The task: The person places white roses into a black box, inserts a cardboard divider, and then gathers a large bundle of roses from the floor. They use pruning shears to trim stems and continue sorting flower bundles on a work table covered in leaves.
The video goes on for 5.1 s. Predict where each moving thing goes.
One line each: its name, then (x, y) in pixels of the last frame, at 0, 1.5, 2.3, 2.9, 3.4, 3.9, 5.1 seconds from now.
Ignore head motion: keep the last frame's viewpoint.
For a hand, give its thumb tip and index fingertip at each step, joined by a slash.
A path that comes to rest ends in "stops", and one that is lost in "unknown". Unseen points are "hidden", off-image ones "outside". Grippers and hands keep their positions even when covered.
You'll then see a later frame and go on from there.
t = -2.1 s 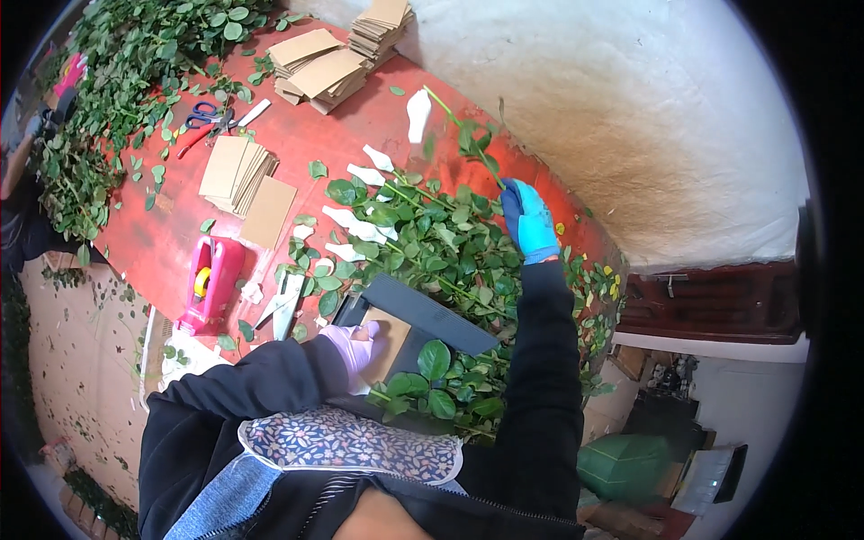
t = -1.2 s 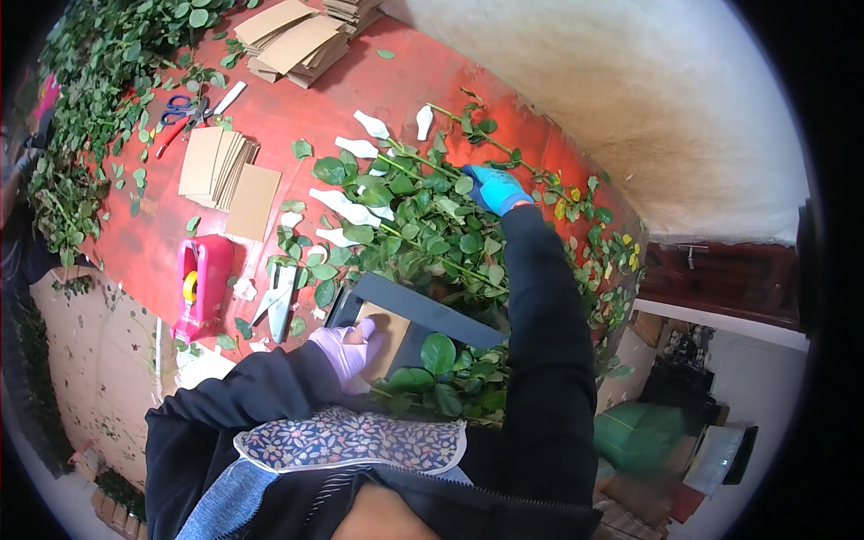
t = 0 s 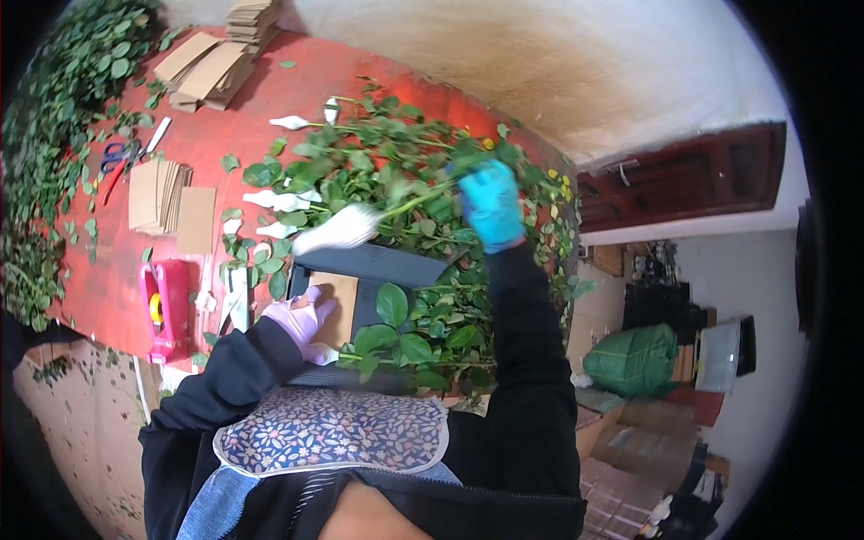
long-stemmed white rose: hidden (441, 181) (642, 237) (585, 291) (570, 278) (678, 304) (411, 345)
right hand: (466, 183)/(460, 171) (464, 191)/(458, 180) (623, 232)/(616, 215) (599, 302)/(600, 290) (587, 273)/(588, 259) (670, 288)/(675, 268) (445, 347)/(441, 336)

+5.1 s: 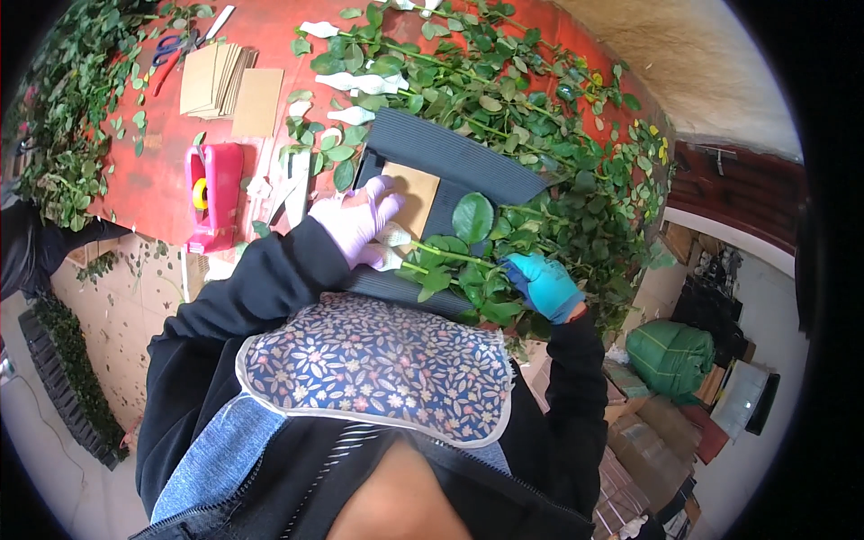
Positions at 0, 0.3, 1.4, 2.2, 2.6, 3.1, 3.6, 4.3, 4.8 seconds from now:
long-stemmed white rose: (479, 262) (484, 264) (461, 258) stops
leafy white rose stem: hidden hidden (535, 76) (496, 242) (489, 246) (475, 239) (476, 232) (483, 229) (492, 223)
white rose bud in a net sleeve: hidden hidden (450, 37) (423, 190) (413, 197) (398, 202) (396, 211) (359, 187) (339, 159)
left hand: (379, 253)/(399, 201) (393, 262)/(397, 242) (395, 263)/(404, 247) (392, 247)/(397, 236) (388, 261)/(404, 228) (387, 262)/(402, 228) (364, 217)/(372, 192) (326, 196)/(327, 186) (385, 268)/(409, 244)
right hand: (510, 273)/(507, 260) (512, 281)/(509, 263) (570, 108)/(560, 89) (526, 261)/(515, 243) (520, 259)/(511, 243) (462, 254)/(472, 218) (446, 229)/(439, 209) (460, 231)/(452, 214) (489, 232)/(479, 201)

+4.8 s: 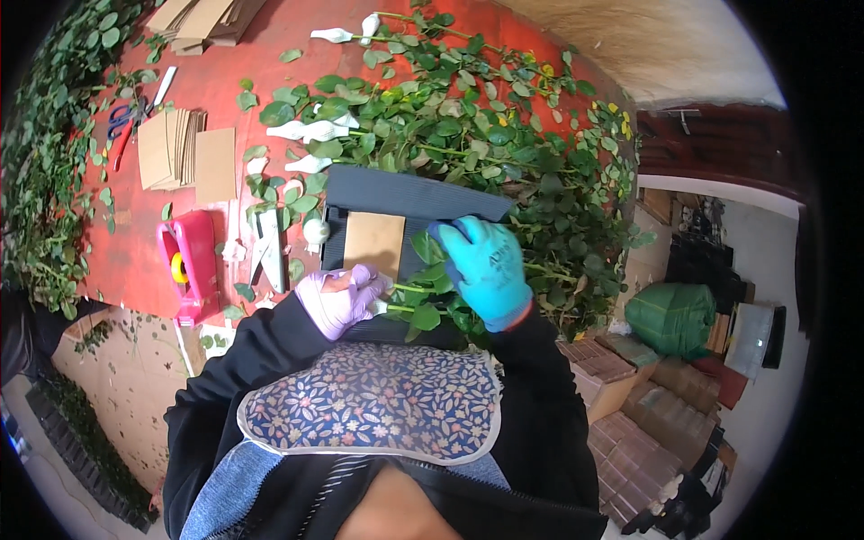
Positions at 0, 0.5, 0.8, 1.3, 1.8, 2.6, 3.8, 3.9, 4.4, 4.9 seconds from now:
leafy white rose stem: (459, 247) (654, 344) (622, 352) hidden hidden hidden hidden hidden hidden hidden
small bunch of white roses: (425, 138) (425, 138) (425, 138) (453, 146) (483, 47) (422, 85) (421, 26) (388, 23) (373, 65) (347, 76)
left hand: (366, 308)/(384, 281) (370, 300)/(382, 282) (371, 302)/(386, 284) (372, 318)/(380, 295) (377, 312)/(375, 299) (371, 323)/(376, 303) (373, 308)/(375, 304) (372, 311)/(375, 307) (369, 325)/(377, 302) (357, 332)/(371, 304)
right hand: (458, 256)/(442, 229) (673, 345)/(687, 324) (635, 330)/(634, 334) (460, 166)/(452, 132) (537, 99)/(523, 65) (468, 91)/(454, 79) (422, 46)/(421, 29) (400, 42)/(392, 27) (377, 56)/(371, 43) (327, 82)/(331, 83)

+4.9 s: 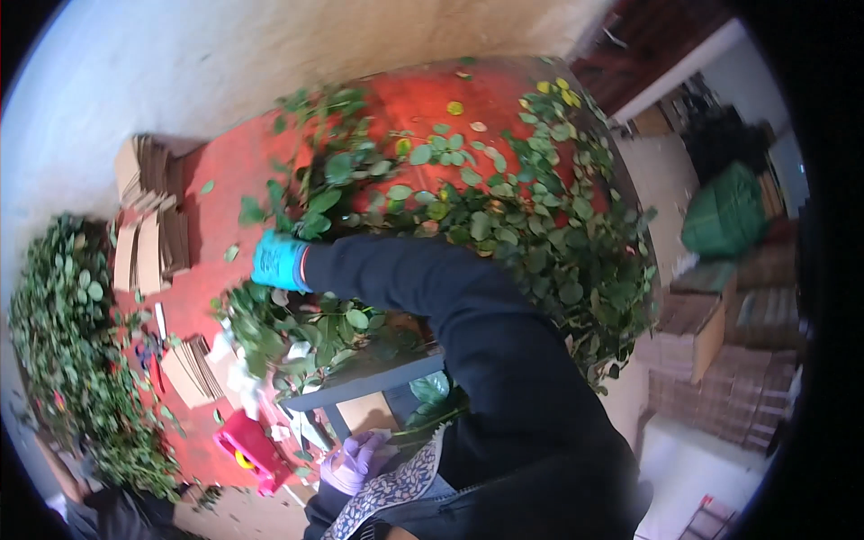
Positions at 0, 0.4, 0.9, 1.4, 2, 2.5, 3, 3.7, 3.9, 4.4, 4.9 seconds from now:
small bunch of white roses: (286, 256) (434, 208) (641, 170) (397, 177) (338, 220) (343, 281) (348, 215) (359, 198) (339, 195) (357, 174) (371, 193)
left hand: (383, 455)/(382, 436) (374, 459)/(371, 437) (372, 456)/(372, 437) (386, 456)/(382, 433) (390, 450)/(387, 427) (399, 442)/(395, 428) (412, 440)/(407, 426) (391, 437)/(393, 429) (404, 443)/(398, 429) stops
right hand: (276, 269)/(279, 268) (414, 190)/(425, 193) (646, 166)/(640, 153) (407, 180)/(400, 165) (376, 229)/(367, 208) (370, 280)/(351, 262) (357, 188)/(359, 172) (366, 201)/(356, 176) (351, 176)/(337, 161) (366, 151)/(361, 134) (360, 199)/(375, 139)

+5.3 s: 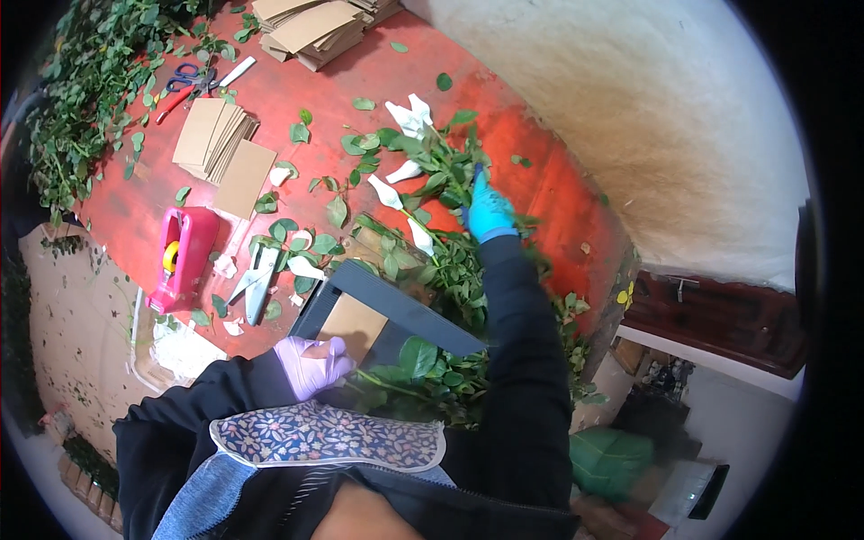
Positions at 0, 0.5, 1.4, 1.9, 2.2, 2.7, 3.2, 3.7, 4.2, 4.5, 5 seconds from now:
small bunch of white roses: (466, 202) (429, 241) (483, 163) stops
left hand: (343, 363)/(339, 369) (326, 380)/(340, 367) (308, 363)/(329, 346) (308, 327)/(336, 318) (290, 271)/(319, 257) (363, 458)/(363, 445) (524, 485)/(530, 484) (581, 394)/(594, 368) (497, 465)/(502, 454) (518, 457)/(526, 449) (574, 417)/(581, 418)
right hand: (461, 209)/(486, 164) (429, 257)/(437, 210) (462, 227)/(478, 224) (435, 527)/(437, 521) (304, 487)/(300, 480) (435, 475)/(434, 467) (501, 470)/(506, 462) (526, 442)/(522, 434) (502, 443)/(497, 437) (502, 424)/(498, 419) (536, 375)/(540, 370)

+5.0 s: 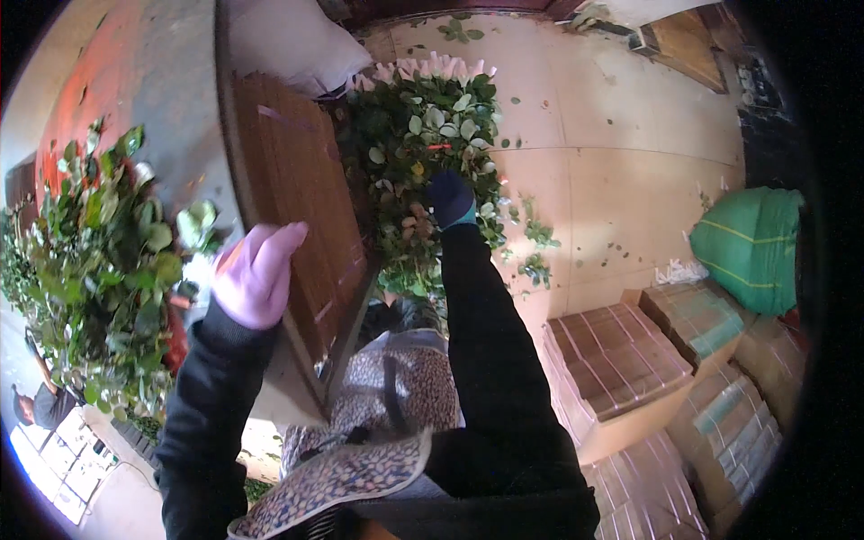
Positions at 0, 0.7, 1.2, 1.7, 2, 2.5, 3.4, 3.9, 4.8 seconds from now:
large tied bundle of roses: (432, 162) (475, 162) (412, 155) (443, 171) (510, 277) (497, 463) hidden hidden (40, 221)
left hand: (278, 252)/(298, 231) (249, 301)/(269, 283) (257, 274)/(280, 254) (213, 242)/(222, 228) (207, 231)/(213, 221) (246, 465)/(252, 460) (177, 424)/(182, 426) (224, 483)/(230, 485) (204, 464)/(213, 467)
right hand: (432, 183)/(434, 170) (472, 144)/(471, 139) (429, 135)/(417, 127) (477, 150)/(469, 160) (565, 307)/(555, 319) outside unknown

